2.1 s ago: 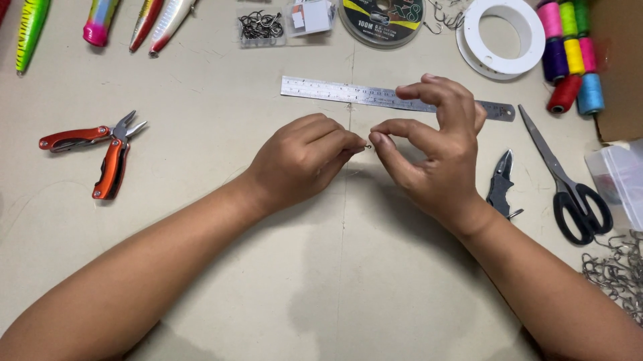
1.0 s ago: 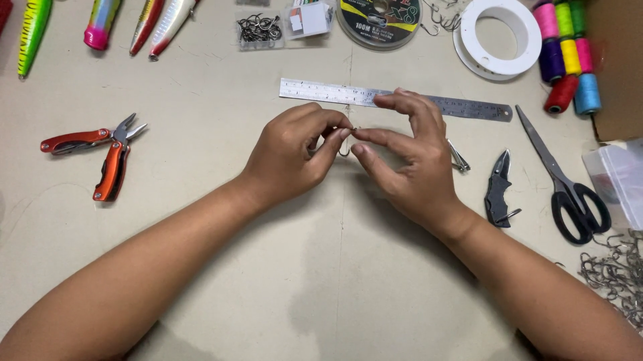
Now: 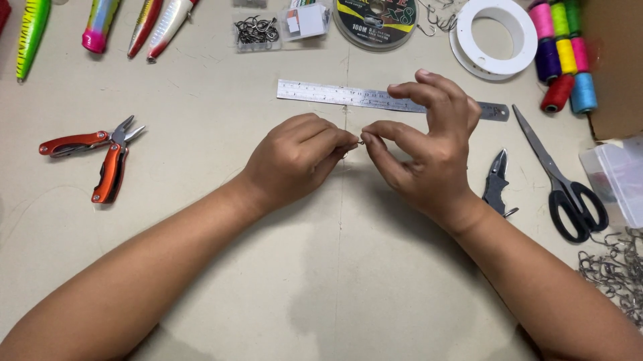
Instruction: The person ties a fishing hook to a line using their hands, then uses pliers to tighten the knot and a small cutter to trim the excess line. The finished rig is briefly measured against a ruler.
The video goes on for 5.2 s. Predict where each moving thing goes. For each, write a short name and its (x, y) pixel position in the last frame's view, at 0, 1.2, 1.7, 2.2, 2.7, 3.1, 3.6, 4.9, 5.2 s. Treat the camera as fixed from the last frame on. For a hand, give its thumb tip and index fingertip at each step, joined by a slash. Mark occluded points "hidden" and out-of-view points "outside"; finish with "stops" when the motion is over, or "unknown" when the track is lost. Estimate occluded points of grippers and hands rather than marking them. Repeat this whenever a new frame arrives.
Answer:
dark metal fishing hook: (360, 142) (349, 127) (352, 134) (359, 145) (360, 150) (357, 141) (348, 127) (350, 134) (352, 135)
left hand: (345, 141)/(350, 142) (343, 132)/(342, 129) (343, 135)/(344, 133) (348, 143)/(350, 145) (348, 148)/(354, 149) (344, 140)/(351, 138) (339, 127)/(345, 124) (341, 136)/(348, 130) (343, 136)/(351, 130)
right hand: (368, 129)/(369, 133) (352, 142)/(353, 128) (355, 149)/(357, 153) (367, 130)/(371, 135) (363, 134)/(360, 136) (371, 130)/(367, 123) (351, 137)/(355, 131) (388, 125)/(379, 117) (365, 138)/(360, 137)

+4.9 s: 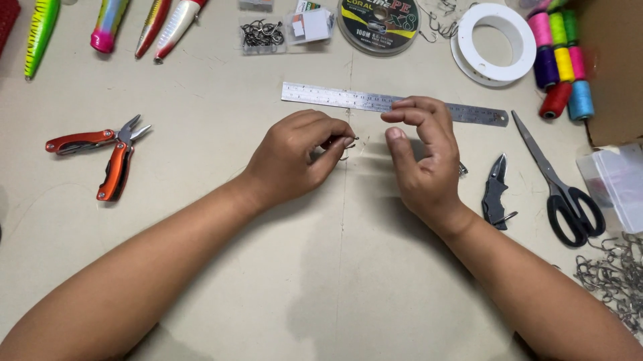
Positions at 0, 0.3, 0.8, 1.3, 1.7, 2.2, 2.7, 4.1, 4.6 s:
dark metal fishing hook: (355, 138) (357, 139) (360, 142) (358, 146) (359, 147) (366, 145) (361, 142) (353, 152) (353, 149)
left hand: (346, 141)/(353, 135) (347, 140)/(355, 135) (351, 145)/(356, 139) (346, 146)/(349, 147) (350, 146)/(355, 148) (358, 150)/(364, 145) (350, 139)/(363, 124) (348, 142)/(353, 144) (347, 144)/(357, 137)
right hand: (393, 131)/(383, 122) (370, 142)/(364, 142) (363, 145)/(362, 144) (359, 146)/(361, 142) (362, 142)/(361, 144) (368, 143)/(369, 143) (374, 140)/(374, 142) (363, 150)/(363, 151) (365, 147)/(364, 148)

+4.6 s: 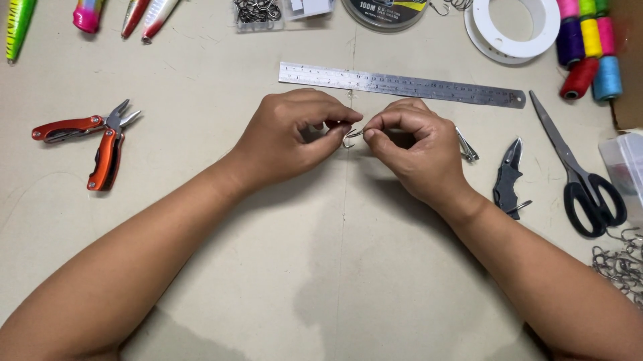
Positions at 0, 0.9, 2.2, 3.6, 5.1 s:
dark metal fishing hook: (355, 133) (357, 131) (356, 131) (357, 126) (381, 118)
left hand: (348, 128)/(359, 121) (343, 136)/(370, 120) (356, 120)/(356, 129) (349, 130)/(363, 120) (383, 127)/(392, 126)
right hand: (368, 131)/(367, 132) (368, 130)/(366, 127) (362, 133)/(364, 133) (369, 124)/(370, 123) (392, 119)/(384, 114)

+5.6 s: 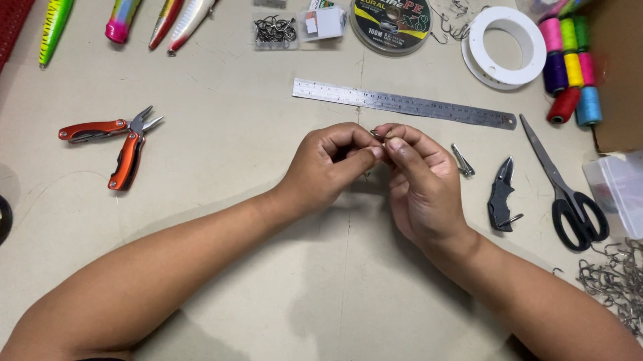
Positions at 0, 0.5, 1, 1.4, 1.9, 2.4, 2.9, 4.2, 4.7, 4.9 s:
orange-handled pliers: (126, 139) (126, 139) (126, 139) (126, 139) (126, 139) (126, 139) (126, 139) (126, 139) (175, 127) (286, 132)
dark metal fishing hook: (379, 134) (381, 133) (369, 130) (370, 138) (367, 145) (368, 145) (364, 142) stops
thin clear fishing line: hidden hidden hidden hidden hidden hidden hidden (282, 297) (253, 309) (260, 305)
left hand: (377, 150)/(383, 154) (378, 157)/(382, 159) (365, 140)/(368, 114) (363, 134)/(367, 129) (361, 140)/(362, 139) (359, 138)/(362, 139) (356, 136)/(359, 135) (174, 150)/(137, 104) (181, 144)/(172, 114) (278, 149)/(278, 115)
right hand: (394, 141)/(388, 132) (395, 141)/(388, 135) (387, 135)/(388, 133) (374, 140)/(372, 136) (376, 146)/(383, 166) (380, 144)/(388, 172) (383, 139)/(381, 160) (371, 151)/(372, 153) stops

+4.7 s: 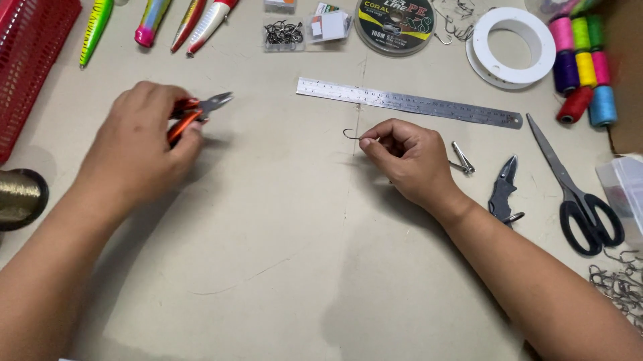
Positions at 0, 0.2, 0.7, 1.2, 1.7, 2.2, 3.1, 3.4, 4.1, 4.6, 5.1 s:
orange-handled pliers: (191, 114) (283, 118) (313, 133) (318, 139) (320, 140) (315, 139) (310, 134) (309, 136) (190, 133) (188, 145) (188, 145)
thin clear fishing line: (251, 280) (258, 277) (256, 272) (253, 275) (253, 276) (251, 278) (251, 276) (271, 266) (256, 242) (302, 247) (294, 236)
left hand: (195, 130)/(189, 105) (277, 134)/(278, 104) (311, 142)/(314, 118) (316, 146)/(318, 123) (316, 145)/(317, 124) (329, 144)/(314, 125) (325, 138)/(310, 125) (324, 139)/(309, 126) (206, 143)/(200, 117) (340, 147)/(345, 126) (345, 125)/(349, 122)
right hand: (365, 142)/(366, 145) (370, 141)/(370, 145) (371, 141)/(373, 145) (368, 143)/(370, 146) (366, 143)/(369, 146) (362, 142)/(360, 145) (365, 145)/(357, 143) (362, 139)/(358, 142) (361, 139)/(357, 145) (373, 136)/(364, 142) (381, 135)/(369, 129)

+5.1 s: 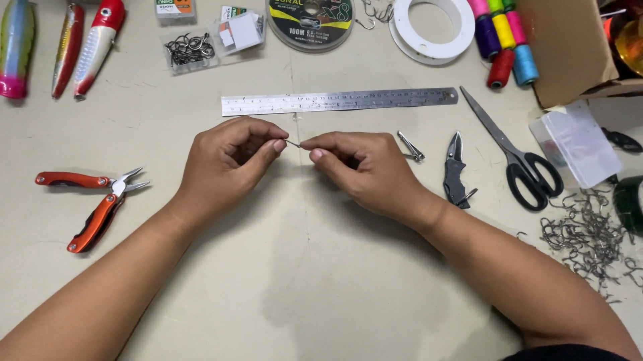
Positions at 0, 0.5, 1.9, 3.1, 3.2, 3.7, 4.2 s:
metal nail clipper: (411, 148) (413, 151) (328, 154) (324, 162) (322, 163) (319, 167) (379, 104)
dark metal fishing hook: (291, 142) (290, 144) (284, 168) (276, 173) stops
thin clear fishing line: (250, 283) (238, 274) (231, 253) hidden hidden hidden hidden
left hand: (278, 142)/(282, 137) (277, 141)/(283, 134) (273, 167)/(282, 160) stops
right hand: (319, 148)/(304, 143) (400, 162)/(394, 141) (321, 167)/(320, 122) (317, 178)/(317, 146) (315, 178)/(315, 151) (306, 179)/(308, 161) (355, 126)/(366, 69)

